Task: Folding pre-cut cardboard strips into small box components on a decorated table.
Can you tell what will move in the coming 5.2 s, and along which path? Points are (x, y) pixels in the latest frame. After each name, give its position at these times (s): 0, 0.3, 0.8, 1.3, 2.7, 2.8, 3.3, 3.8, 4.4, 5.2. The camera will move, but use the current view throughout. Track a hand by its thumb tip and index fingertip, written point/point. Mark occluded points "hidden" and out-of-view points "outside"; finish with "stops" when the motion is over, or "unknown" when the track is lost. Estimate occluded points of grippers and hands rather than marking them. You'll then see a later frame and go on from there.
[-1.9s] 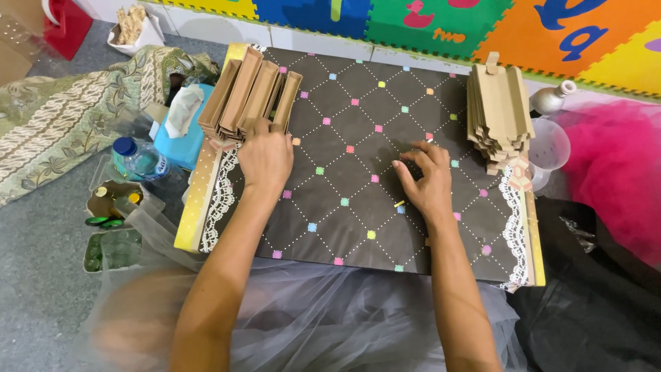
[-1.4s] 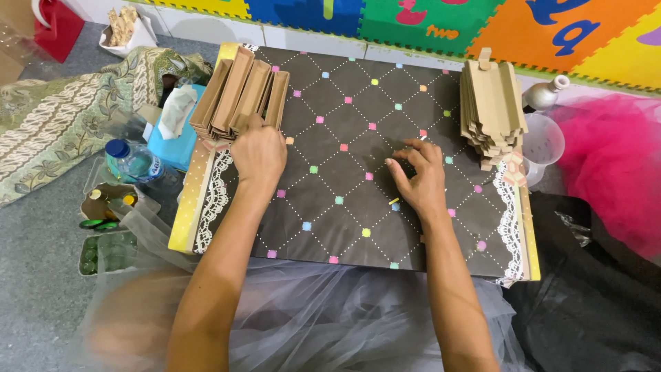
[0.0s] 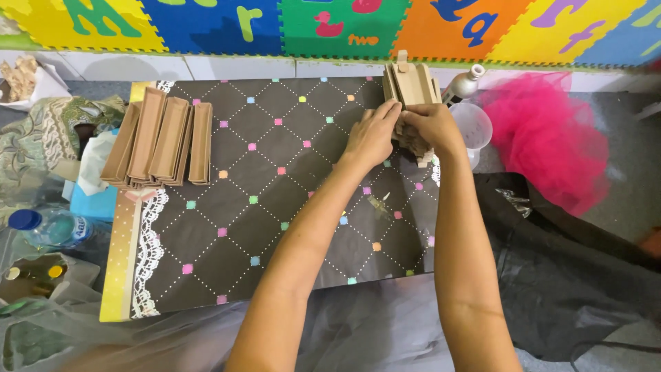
pre-cut brown cardboard strip: (414, 88) (411, 87) (406, 79) (286, 165) (290, 166) (287, 166) (290, 167) (295, 164) stops
left hand: (381, 139)/(398, 107) (382, 141)/(398, 102) (364, 135)/(380, 99) (312, 194)/(309, 163) (282, 190)/(281, 189) (277, 189)/(276, 194) (272, 185)/(279, 190) (277, 176)/(280, 181) (317, 206)/(302, 181) (312, 203)/(309, 178)
right hand: (401, 116)/(402, 109) (412, 118)/(414, 115) (421, 107)/(423, 99) (320, 183)/(315, 175) (326, 187)/(326, 183) (326, 188)/(326, 183) (326, 186)/(330, 184) (329, 184)/(341, 171) (327, 184)/(337, 171) (317, 204)/(319, 182)

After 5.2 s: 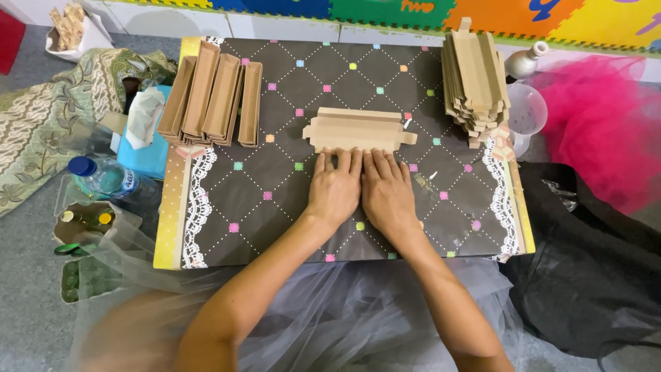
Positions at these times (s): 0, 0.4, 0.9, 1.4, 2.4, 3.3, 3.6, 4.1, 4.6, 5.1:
pre-cut brown cardboard strip: (357, 131) (358, 130) (359, 132) (357, 132) (357, 132) (358, 134) (359, 136) (363, 145) stops
left hand: (357, 175)/(357, 149) (355, 171)/(355, 151) (348, 169)/(343, 152) (346, 174)/(337, 151) (337, 158)/(332, 151) (338, 115)/(340, 120) (343, 117)/(343, 121) (343, 129)/(344, 134) (344, 138)/(346, 125) (340, 139)/(341, 129)
right hand: (363, 177)/(367, 155) (365, 175)/(367, 153) (371, 170)/(375, 155) (363, 172)/(374, 154) (374, 154)/(378, 150) (378, 121)/(375, 119) (381, 119)/(382, 127) (382, 128)/(382, 137) (373, 145)/(357, 128) (382, 149)/(385, 134)

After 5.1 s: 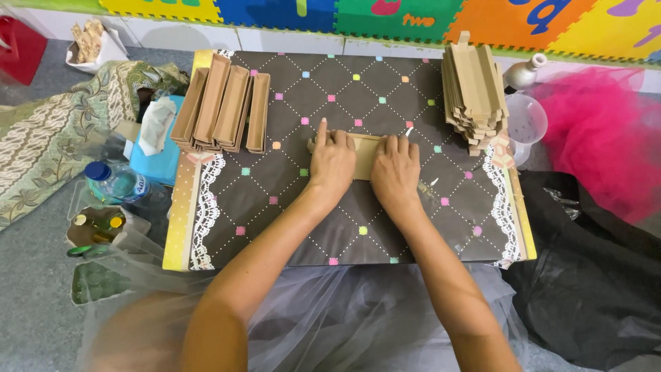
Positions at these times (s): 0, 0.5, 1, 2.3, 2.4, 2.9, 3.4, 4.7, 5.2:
pre-cut brown cardboard strip: (365, 156) (362, 155) (362, 156) (356, 146) (355, 145) (356, 148) (358, 146) stops
left hand: (343, 146)/(344, 136) (342, 151)/(341, 133) (348, 155)/(356, 138) (340, 148)/(337, 150) (341, 151)/(336, 153) (343, 160)/(336, 156) (340, 158)/(348, 136) (350, 159)/(354, 139) (355, 164)/(343, 132)
right hand: (384, 155)/(386, 141) (384, 158)/(383, 139) (383, 158)/(377, 139) (365, 167)/(366, 164) (366, 164)/(367, 161) (366, 166)/(369, 160) (373, 157)/(376, 140) (362, 157)/(362, 140) (360, 158)/(365, 135)

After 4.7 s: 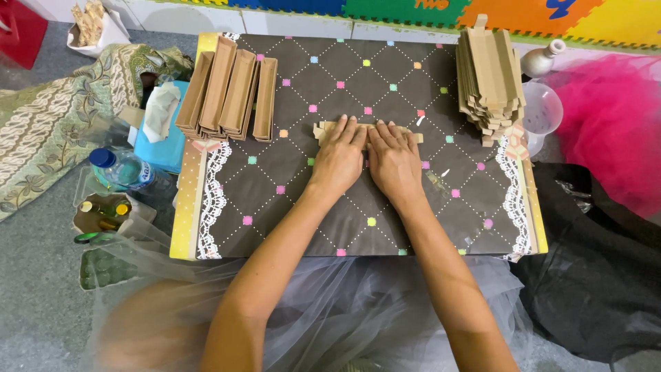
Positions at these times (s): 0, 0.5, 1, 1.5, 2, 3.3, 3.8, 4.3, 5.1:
pre-cut brown cardboard strip: (367, 135) (365, 131) (367, 131) (367, 135) (366, 137) (370, 141) (372, 166) stops
left hand: (358, 149)/(363, 128) (364, 154)/(352, 120) (359, 148)/(356, 132) (357, 143)/(355, 141) (356, 145)/(355, 140) (359, 163)/(363, 133) (367, 154)/(373, 141) (367, 153)/(371, 125) (368, 155)/(367, 123)
right hand: (370, 146)/(371, 129) (369, 148)/(374, 124) (377, 139)/(380, 138) (377, 134)/(376, 128) (379, 136)/(378, 135) (391, 130)/(393, 120) (381, 138)/(388, 126) stops

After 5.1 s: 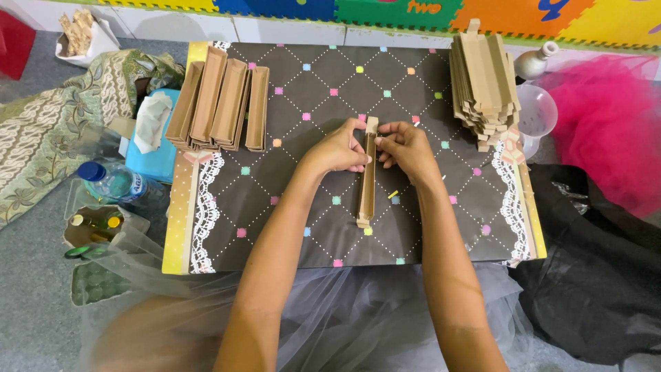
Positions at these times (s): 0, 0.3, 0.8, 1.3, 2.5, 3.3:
pre-cut brown cardboard strip: (368, 174) (368, 173) (368, 175) (369, 180) (371, 178) (371, 127)
left hand: (364, 162)/(362, 129) (365, 162)/(361, 122) (364, 163)/(364, 128) (363, 163)/(367, 133) (364, 162)/(371, 132) (351, 150)/(357, 121)

